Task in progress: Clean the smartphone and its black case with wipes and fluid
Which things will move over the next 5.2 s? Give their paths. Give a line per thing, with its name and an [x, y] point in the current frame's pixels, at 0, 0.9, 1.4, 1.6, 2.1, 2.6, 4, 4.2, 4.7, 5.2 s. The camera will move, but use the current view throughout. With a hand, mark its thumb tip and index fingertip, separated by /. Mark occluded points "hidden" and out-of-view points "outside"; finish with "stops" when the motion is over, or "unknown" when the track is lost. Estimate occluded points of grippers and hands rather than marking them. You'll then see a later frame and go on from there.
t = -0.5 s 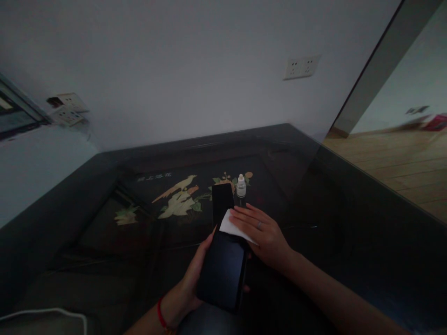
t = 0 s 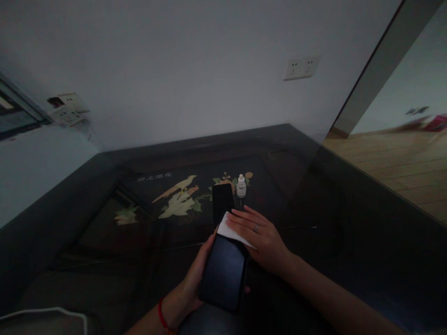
black phone case: [226, 266] [219, 249] [210, 239] [217, 231] [215, 259] [225, 262] [219, 245] [220, 242] [213, 242] [206, 239]
white wipe: [231, 230] [230, 234] [231, 254] [255, 216] [218, 262] [233, 226] [220, 257] [215, 273] [208, 299] [221, 261]
left hand: [216, 234]/[237, 246] [209, 232]/[227, 234] [201, 227]/[220, 227] [204, 226]/[207, 217] [204, 230]/[228, 234] [217, 238]/[237, 243] [200, 225]/[221, 219] [201, 225]/[225, 221] [195, 221]/[222, 216] [189, 219]/[217, 213]
right hand: [241, 236]/[225, 225] [238, 245]/[223, 234] [240, 255]/[224, 246] [255, 221]/[241, 213] [231, 267]/[210, 249] [241, 236]/[225, 221] [229, 267]/[212, 254] [222, 281]/[205, 273] [221, 289]/[206, 284] [230, 267]/[214, 258]

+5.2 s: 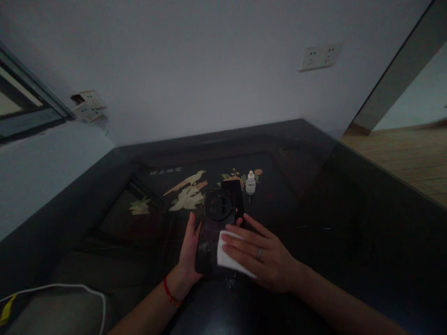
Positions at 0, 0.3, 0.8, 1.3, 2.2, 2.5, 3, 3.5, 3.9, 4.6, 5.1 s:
black phone case: [214, 233] [214, 232] [234, 275] [222, 241] [228, 246] [233, 253] [226, 246] [234, 265] [232, 256] [234, 268] [221, 236]
white wipe: [230, 255] [228, 271] [246, 227] [251, 224] [240, 235] [244, 217] [248, 223] [243, 232] [236, 245] [251, 219] [244, 233]
left hand: [198, 213]/[226, 208] [198, 212]/[228, 210] [220, 228]/[244, 227] [203, 216]/[227, 213] [210, 219]/[227, 213] [214, 224]/[231, 216] [217, 224]/[234, 222] [228, 238]/[236, 220] [222, 228]/[239, 234] [226, 233]/[255, 245] [208, 221]/[231, 224]
right hand: [239, 262]/[223, 252] [241, 268]/[225, 259] [259, 233]/[239, 221] [260, 234]/[244, 223] [247, 246]/[233, 233] [253, 225]/[238, 211] [256, 234]/[241, 220] [254, 239]/[237, 222] [245, 261]/[229, 242] [262, 225]/[245, 216] [253, 242]/[238, 232]

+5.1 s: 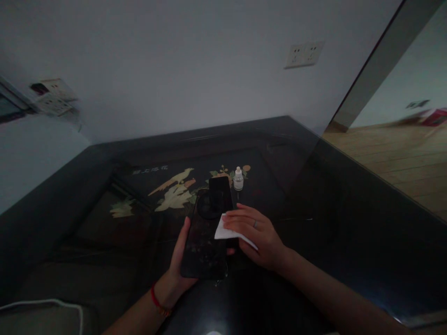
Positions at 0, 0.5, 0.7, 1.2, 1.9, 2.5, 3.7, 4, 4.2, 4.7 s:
black phone case: [207, 234] [205, 233] [206, 235] [203, 235] [225, 263] [227, 247] [206, 232] [202, 237] [203, 234] [221, 281]
white wipe: [230, 230] [219, 249] [231, 221] [231, 217] [226, 231] [210, 296] [210, 281] [227, 226] [246, 200] [235, 223]
left hand: [194, 220]/[218, 221] [194, 219]/[213, 221] [192, 219]/[212, 217] [191, 217]/[213, 213] [206, 224]/[238, 230] [201, 222]/[228, 223] [194, 220]/[212, 225] [191, 221]/[212, 219] [189, 218]/[217, 217] unknown
right hand: [239, 239]/[224, 229] [233, 253]/[217, 237] [239, 235]/[223, 222] [241, 229]/[225, 216] [234, 238]/[218, 228] [213, 297]/[202, 291] [232, 276]/[209, 264] [242, 235]/[227, 214] [252, 213]/[238, 195] [242, 215]/[231, 219]

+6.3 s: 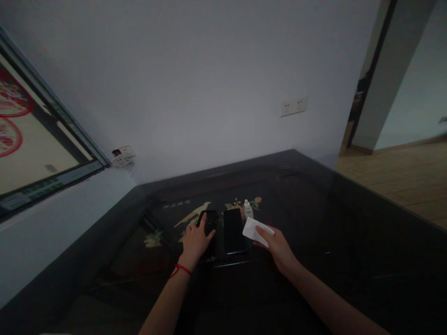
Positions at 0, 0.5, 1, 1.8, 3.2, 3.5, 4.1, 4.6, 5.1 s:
smartphone: [234, 231] [232, 233] [229, 249] [244, 272] [243, 262] [241, 268] [239, 270] [238, 268] [230, 256]
white wipe: [256, 232] [249, 233] [255, 232] [254, 232] [230, 287] [244, 241] [244, 241] [249, 235] [235, 274]
left hand: [215, 230]/[206, 214] [224, 227]/[224, 223] [219, 237]/[230, 233] [231, 259]/[250, 258] [224, 250]/[238, 243] [223, 249]/[237, 241] [224, 248]/[235, 241] [223, 247]/[234, 242] [218, 244]/[230, 236]
right hand: [254, 227]/[254, 226] [246, 229]/[243, 229] [252, 226]/[250, 225] [261, 235]/[249, 222] [238, 292]/[225, 281] [247, 253]/[237, 243] [248, 251]/[238, 241] [251, 245]/[242, 234] [241, 282]/[230, 272]

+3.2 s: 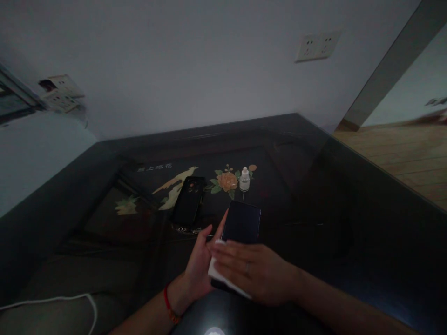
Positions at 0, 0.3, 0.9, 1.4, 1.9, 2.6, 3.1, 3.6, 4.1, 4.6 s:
smartphone: [238, 238] [236, 246] [234, 248] [232, 245] [222, 232] [220, 230] [220, 234] [220, 231] [230, 243] [228, 239]
white wipe: [223, 271] [244, 218] [243, 217] [250, 211] [231, 257] [233, 256] [239, 236] [231, 257] [246, 217] [241, 223]
left hand: [216, 226]/[232, 215] [215, 225]/[231, 213] [215, 224]/[228, 214] [215, 223]/[226, 214] [209, 219]/[222, 208] [208, 220]/[223, 210] [208, 220]/[222, 211] [208, 220]/[225, 212] [212, 221]/[225, 209] [210, 221]/[222, 208]
right hand: [234, 277]/[217, 264] [247, 233]/[234, 219] [247, 229]/[235, 217] [252, 222]/[240, 210] [238, 267]/[225, 255] [241, 267]/[227, 255] [244, 250]/[231, 237] [239, 271]/[225, 258] [250, 226]/[239, 213] [245, 239]/[233, 224]

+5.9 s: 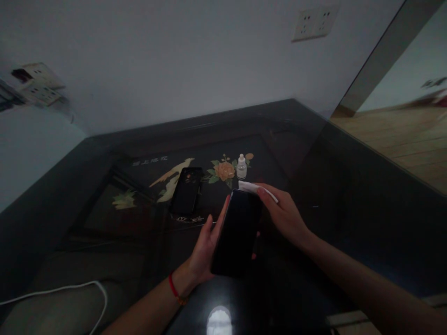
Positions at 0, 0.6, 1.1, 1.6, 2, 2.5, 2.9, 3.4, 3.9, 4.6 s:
smartphone: [237, 233] [238, 248] [238, 244] [224, 229] [215, 219] [222, 222] [218, 230] [218, 231] [218, 234] [217, 237]
white wipe: [255, 190] [240, 214] [228, 241] [213, 265] [218, 266] [218, 264] [230, 221] [226, 235] [243, 216] [249, 210]
left hand: [214, 213]/[230, 201] [210, 213]/[241, 209] [209, 212]/[236, 207] unknown
right hand: [257, 190]/[242, 188] [241, 222]/[231, 214] [234, 244]/[222, 234] [224, 283]/[209, 279] [231, 274]/[218, 271] [234, 276]/[210, 265] [237, 239]/[221, 223] [237, 241]/[222, 227] [256, 221]/[239, 208] [258, 218]/[243, 204]

